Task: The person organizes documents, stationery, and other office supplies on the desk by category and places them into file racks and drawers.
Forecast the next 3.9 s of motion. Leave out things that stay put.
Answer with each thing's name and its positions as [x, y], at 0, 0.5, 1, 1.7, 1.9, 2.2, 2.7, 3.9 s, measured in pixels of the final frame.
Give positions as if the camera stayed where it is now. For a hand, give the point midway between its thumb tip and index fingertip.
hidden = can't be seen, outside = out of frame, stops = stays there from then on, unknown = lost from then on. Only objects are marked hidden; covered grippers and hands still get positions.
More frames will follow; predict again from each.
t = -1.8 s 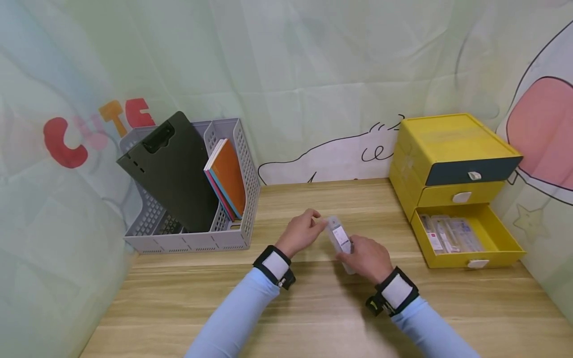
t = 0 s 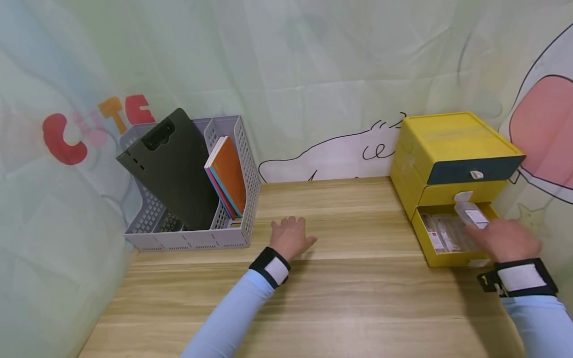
small clear plastic case with white label: [474, 217] [483, 217] [483, 222] [483, 226] [486, 230] [486, 230] [486, 230] hidden
right hand: [468, 235] [479, 229] [486, 234] [490, 239] [490, 242] [493, 242] [468, 263] unknown

